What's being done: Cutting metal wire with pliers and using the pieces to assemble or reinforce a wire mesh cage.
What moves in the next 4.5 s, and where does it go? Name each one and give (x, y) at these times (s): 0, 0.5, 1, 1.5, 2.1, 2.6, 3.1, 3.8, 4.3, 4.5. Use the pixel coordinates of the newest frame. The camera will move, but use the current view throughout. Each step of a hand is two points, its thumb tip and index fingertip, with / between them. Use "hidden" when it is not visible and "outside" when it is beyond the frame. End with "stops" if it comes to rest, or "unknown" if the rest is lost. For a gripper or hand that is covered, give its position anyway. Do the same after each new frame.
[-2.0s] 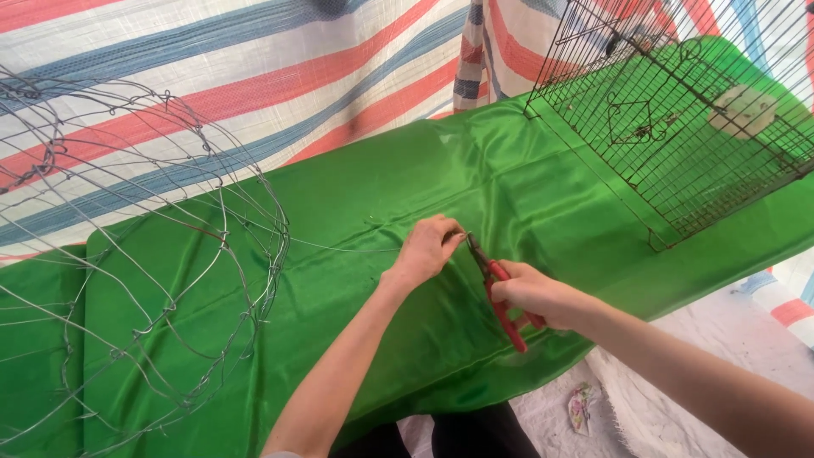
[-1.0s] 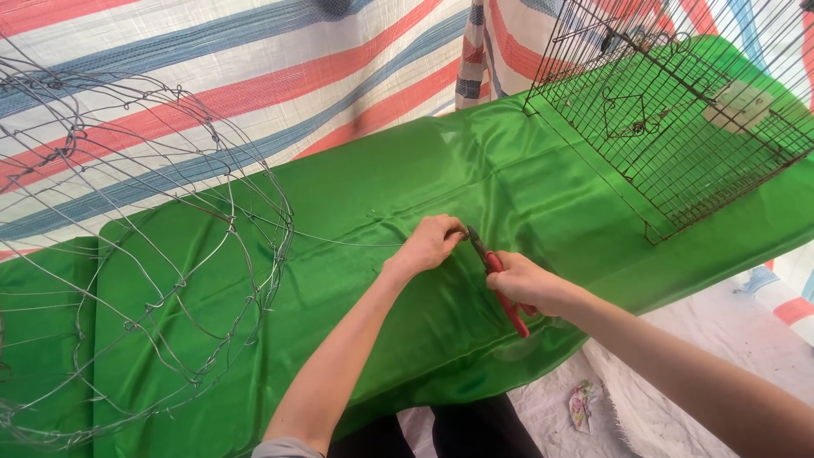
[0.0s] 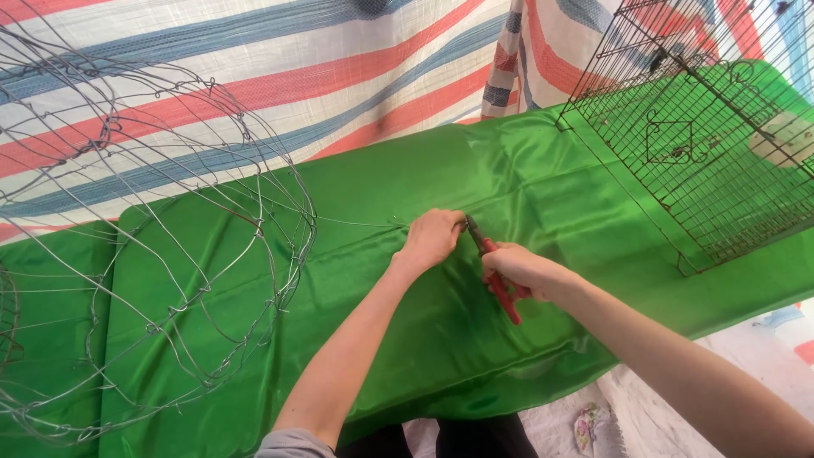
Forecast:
red-handled pliers: (490, 257) (491, 259) (491, 259) (492, 259) (495, 260) (496, 263) (608, 239) stops
long thin metal wire: (356, 224) (359, 233) (359, 235) (359, 238) (361, 241) (353, 252) (345, 264) stops
left hand: (459, 226)/(464, 231) (460, 228)/(465, 228) (462, 228)/(466, 230) (465, 227)/(466, 232) (464, 230)/(466, 233) (454, 233)/(461, 231) (440, 301)/(448, 286) (444, 304)/(446, 296) stops
right hand: (486, 278)/(484, 263) (488, 279)/(484, 265) (488, 281)/(485, 265) (489, 278)/(484, 262) (492, 273)/(481, 264) (489, 283)/(489, 273) (596, 250)/(621, 225) (603, 254)/(615, 230) stops

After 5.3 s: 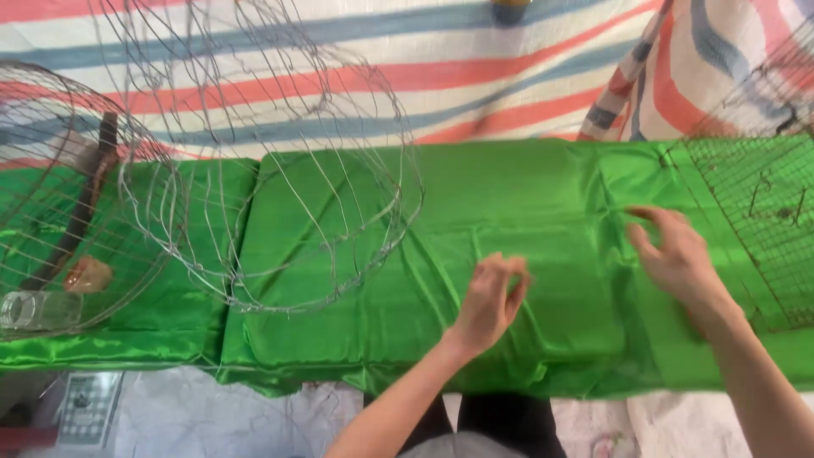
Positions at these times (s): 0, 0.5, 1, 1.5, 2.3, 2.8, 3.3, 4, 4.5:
red-handled pliers: (688, 269) (694, 271) (694, 271) (694, 271) (682, 268) (680, 263) (686, 263) (492, 282) (485, 285)
long thin metal wire: (432, 242) (438, 224) (508, 216) (559, 216) (415, 126) (420, 111) (425, 105) (445, 89) (431, 94)
left hand: (521, 280)/(523, 273) (517, 259)/(501, 241) (479, 219)/(481, 228) (538, 158)/(546, 144) (419, 142)/(479, 182) (426, 127)/(466, 170) (429, 127)/(463, 170) (444, 100)/(468, 161) (430, 110)/(458, 165)
right hand: (632, 229)/(630, 211) (529, 265)/(523, 250) (609, 238)/(600, 236) (611, 330)/(611, 328) (693, 269)/(716, 280) (670, 267)/(701, 274) (685, 270)/(709, 277) (505, 290)/(510, 299) (494, 294)/(504, 296)

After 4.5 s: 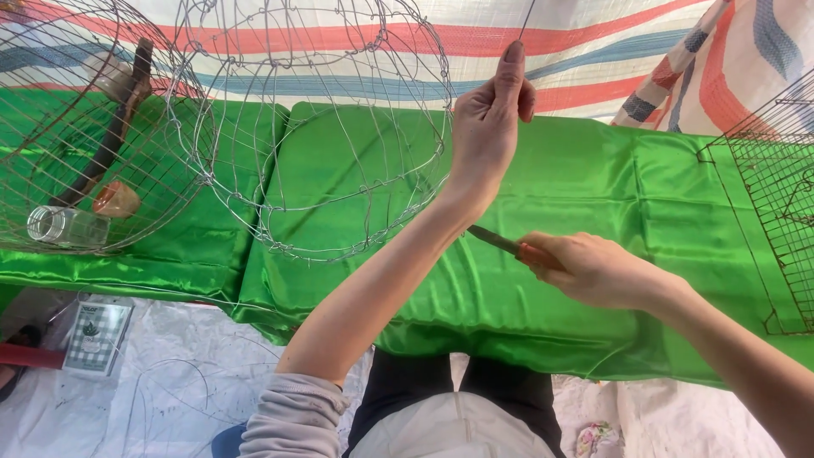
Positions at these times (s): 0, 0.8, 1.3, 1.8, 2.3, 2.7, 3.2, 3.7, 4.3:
long thin metal wire: (519, 42) (520, 41) (517, 40) (516, 21) (566, 53) (576, 63) (576, 62) (567, 59) (523, 35)
left hand: (518, 57)/(528, 123) (522, 57)/(533, 123) (515, 56)/(527, 121) (513, 38)/(519, 107) (558, 66)/(535, 144) (565, 80)/(536, 153) (567, 76)/(535, 149) (558, 75)/(534, 143) (523, 43)/(518, 105)
right hand: (528, 266)/(536, 270) (524, 246)/(535, 237) (520, 249)/(530, 245) (522, 256)/(527, 254) (520, 263)/(530, 267) (519, 254)/(526, 251) (522, 252)/(526, 246) (524, 248)/(539, 251) (525, 256)/(525, 247)

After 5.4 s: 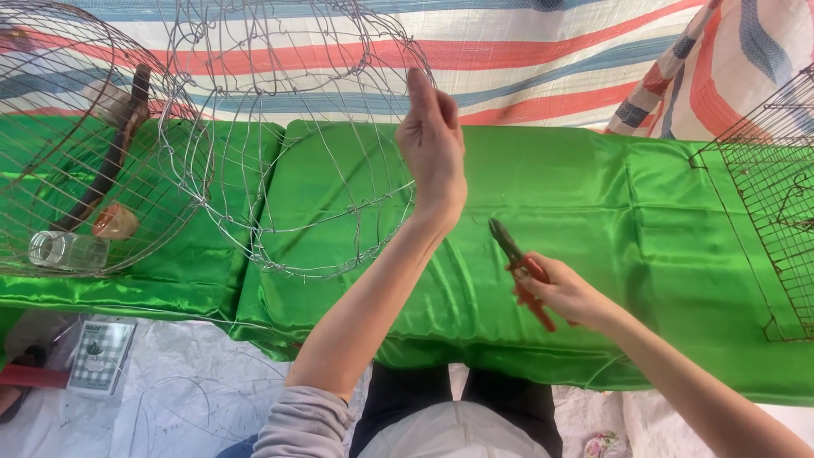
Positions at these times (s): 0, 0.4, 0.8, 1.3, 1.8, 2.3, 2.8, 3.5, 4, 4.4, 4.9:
red-handled pliers: (519, 265) (511, 249) (509, 246) (508, 245) (507, 245) (501, 243) (502, 250) (579, 263) (641, 273) (659, 246) (649, 254)
long thin metal wire: (415, 71) (350, 80) (362, 75) (361, 72) (358, 77) (359, 85) (403, 129) (617, 70) (572, 129) (562, 119) (553, 122)
left hand: (420, 80)/(456, 121) (356, 84)/(406, 122) (366, 78)/(417, 114) (365, 78)/(413, 115) (364, 81)/(411, 115) (363, 87)/(412, 114) (406, 121)/(431, 128) (566, 189)/(591, 193) (630, 212)/(635, 209) (656, 193)/(653, 194) (650, 199)/(644, 199)
right hand: (518, 275)/(514, 281) (511, 263)/(484, 248) (507, 259)/(486, 240) (507, 258)/(483, 242) (506, 255)/(482, 242) (498, 252)/(477, 239) (498, 256)/(480, 251) (571, 278)/(557, 261) (637, 283)/(619, 265) (648, 254)/(647, 229) (639, 262)/(636, 238)

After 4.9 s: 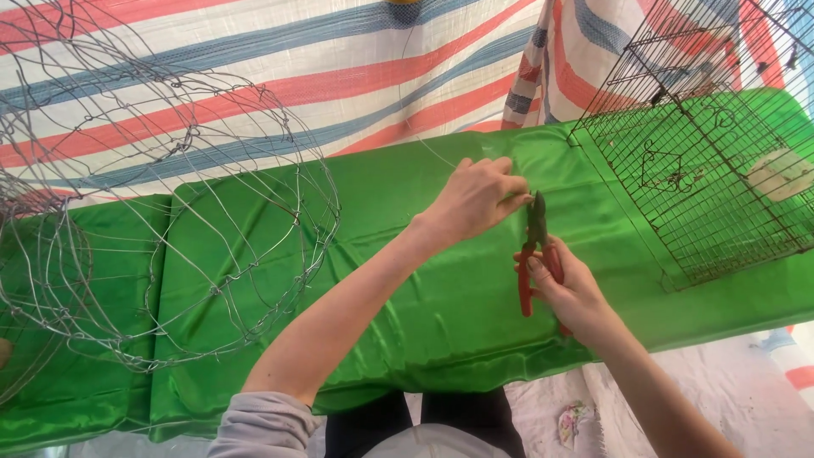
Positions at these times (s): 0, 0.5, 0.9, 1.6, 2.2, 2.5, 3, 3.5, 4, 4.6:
red-handled pliers: (538, 249) (510, 257) (495, 272) stops
long thin metal wire: (422, 142) (393, 146) stops
left hand: (525, 198)/(523, 197) (497, 210)/(494, 209) (480, 231)/(484, 231) (479, 238)/(481, 240) stops
right hand: (529, 260)/(525, 235) (499, 258)/(498, 245) (481, 269)/(486, 263) (480, 270)/(480, 277) (481, 276)/(482, 276) (483, 275)/(483, 276) (483, 264)/(488, 271) (485, 263)/(496, 267) (488, 261)/(499, 266) (486, 263)/(489, 269)

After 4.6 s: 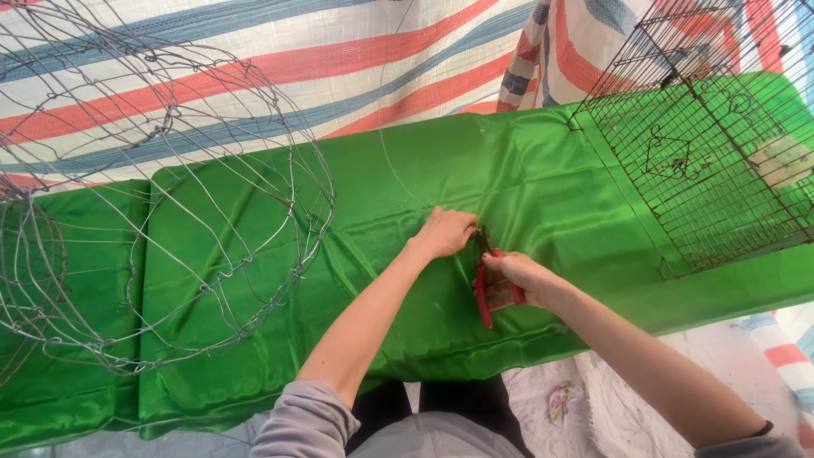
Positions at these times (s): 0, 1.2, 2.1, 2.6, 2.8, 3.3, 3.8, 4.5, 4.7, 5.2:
red-handled pliers: (491, 263) (482, 280) (472, 284) (468, 288) (467, 288) (466, 289) (467, 289) (467, 289) (467, 288) (532, 272)
long thin metal wire: (380, 130) (375, 133) (369, 135) (365, 137) stops
left hand: (473, 228)/(475, 232) (467, 237)/(472, 235) (458, 242)/(459, 247) (454, 250)/(452, 253) (453, 251)/(453, 255) (452, 251)/(453, 256) (451, 254)/(451, 258) (451, 254)/(451, 259) (449, 252)/(449, 258) (457, 248)/(455, 248)
right hand: (483, 254)/(485, 259) (479, 272)/(473, 280) (470, 279)/(458, 286) (467, 282)/(450, 292) (466, 282)/(451, 293) (466, 282)/(450, 293) (466, 283)/(449, 294) (466, 286)/(450, 294) (464, 285)/(450, 291) (524, 273)/(527, 254)

